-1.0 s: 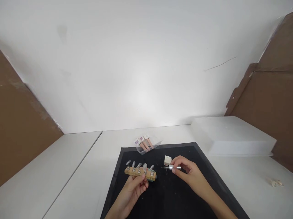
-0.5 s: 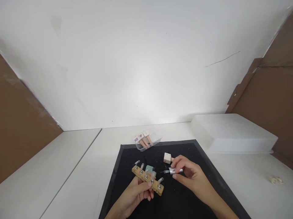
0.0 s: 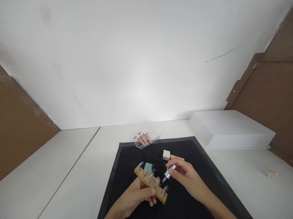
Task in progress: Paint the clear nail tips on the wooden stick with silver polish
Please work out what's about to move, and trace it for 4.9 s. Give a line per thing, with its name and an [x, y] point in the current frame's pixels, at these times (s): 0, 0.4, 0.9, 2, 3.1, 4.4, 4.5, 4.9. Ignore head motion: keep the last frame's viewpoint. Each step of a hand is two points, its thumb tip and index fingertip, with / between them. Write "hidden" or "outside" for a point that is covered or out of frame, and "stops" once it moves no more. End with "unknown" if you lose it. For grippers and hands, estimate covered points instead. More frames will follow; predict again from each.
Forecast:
wooden stick with clear nail tips: [151, 184] [152, 187] [153, 189] [153, 190] [153, 190] [147, 181] [142, 176] [139, 172]
silver-handled polish brush: [168, 174] [167, 177] [170, 175] [171, 175] [169, 181] [169, 167] [167, 166] [165, 170]
left hand: [157, 190]/[155, 182] [159, 194]/[157, 187] [159, 197]/[158, 188] [161, 199]/[160, 190] [160, 201]/[158, 191] [152, 186]/[151, 178] [147, 179]/[148, 174] [142, 172]/[144, 168]
right hand: [168, 168]/[166, 169] [165, 171]/[164, 172] [169, 168]/[167, 170] [169, 168]/[168, 171] [168, 173]/[167, 177] [168, 162]/[169, 166] [168, 164]/[168, 167] [165, 169]/[167, 172]

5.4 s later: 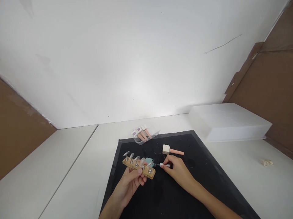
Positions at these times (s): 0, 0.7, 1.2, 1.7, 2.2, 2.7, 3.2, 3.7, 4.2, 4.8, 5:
wooden stick with clear nail tips: [139, 167] [140, 167] [139, 167] [144, 170] [146, 173] [146, 173] [147, 174] [137, 165] stops
silver-handled polish brush: [163, 165] [162, 165] [164, 163] [168, 159] [163, 167] [165, 164] [166, 159] [168, 164] [164, 165] stops
left hand: [142, 168]/[145, 163] [143, 167]/[145, 164] [143, 168]/[145, 164] [151, 171]/[149, 166] [154, 178]/[151, 170] [154, 179]/[152, 170] [154, 180]/[152, 172] [143, 166]/[143, 161] stops
right hand: [163, 164]/[164, 168] [163, 163]/[162, 166] [166, 159]/[165, 164] [170, 158]/[170, 159] [165, 167]/[165, 168] [167, 166]/[168, 168] [169, 159]/[169, 162] [172, 165]/[170, 166] [168, 166]/[166, 168] stops

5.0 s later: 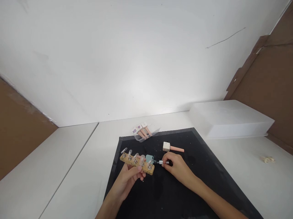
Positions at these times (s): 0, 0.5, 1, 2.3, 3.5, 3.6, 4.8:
wooden stick with clear nail tips: [137, 163] [137, 163] [137, 163] [139, 163] [147, 172] stops
silver-handled polish brush: [162, 162] [163, 161] [160, 162] [168, 155] [165, 164] [163, 168] [166, 159]
left hand: [143, 165]/[143, 160] [143, 165]/[142, 161] [143, 165]/[143, 162] [145, 164]/[144, 159] [154, 177]/[153, 169] stops
right hand: [167, 164]/[164, 166] [165, 162]/[164, 164] [166, 164]/[163, 168] [169, 154]/[170, 157] [168, 165]/[169, 167] [167, 168]/[168, 171] [169, 160]/[170, 162]

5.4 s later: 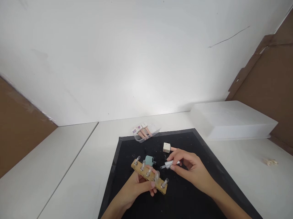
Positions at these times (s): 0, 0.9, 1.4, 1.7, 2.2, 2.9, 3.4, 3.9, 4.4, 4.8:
silver-handled polish brush: [169, 164] [172, 160] [169, 167] [165, 170] [165, 175] [165, 173] [166, 171] [166, 171] [166, 167] [166, 170]
right hand: [172, 165]/[174, 169] [174, 159]/[176, 158] [173, 165]/[167, 161] [169, 171]/[162, 165] [168, 173]/[163, 173] [168, 171]/[163, 171] [168, 169]/[163, 168] [168, 170]/[164, 170] [169, 166]/[164, 163] [168, 168]/[164, 166]

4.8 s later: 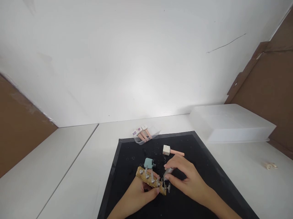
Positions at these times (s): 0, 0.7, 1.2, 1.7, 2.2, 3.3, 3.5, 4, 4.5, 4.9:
silver-handled polish brush: [167, 174] [169, 177] [167, 175] [169, 169] [173, 170] [170, 172] [171, 166] stops
right hand: [168, 173]/[165, 170] [168, 175]/[166, 171] [168, 174]/[167, 168] [170, 168]/[170, 165] [172, 169]/[173, 166] [171, 170]/[171, 168] [173, 165]/[173, 164] [173, 162]/[173, 161] stops

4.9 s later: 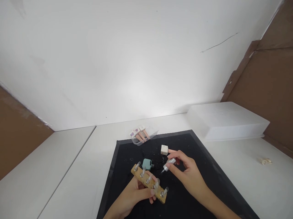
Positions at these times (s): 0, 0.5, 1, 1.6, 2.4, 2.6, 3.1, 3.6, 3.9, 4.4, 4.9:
wooden stick with clear nail tips: [149, 183] [150, 184] [144, 175] [136, 170] [133, 174] [131, 176] [129, 187] [130, 190] [127, 190] [128, 195] [131, 192]
silver-handled polish brush: [168, 166] [166, 173] [167, 162] [162, 168] [160, 171] [158, 175] [155, 183] [156, 187] [155, 186] [151, 183] [163, 171]
left hand: [157, 192]/[156, 181] [158, 192]/[157, 182] [150, 178]/[149, 171] [140, 169]/[142, 161] [135, 174]/[138, 164] [135, 177]/[138, 166] [134, 190]/[137, 178] [136, 191]/[137, 178] [133, 192]/[135, 183] [135, 200]/[134, 188] [138, 197]/[139, 184]
right hand: [168, 163]/[168, 162] [166, 167]/[166, 165] [167, 159]/[168, 160] [165, 168]/[165, 170] [164, 171]/[163, 174] [162, 175]/[161, 179] [159, 185]/[154, 191] [162, 190]/[153, 195] [158, 187]/[150, 191] [159, 186]/[148, 188] [165, 168]/[163, 169]

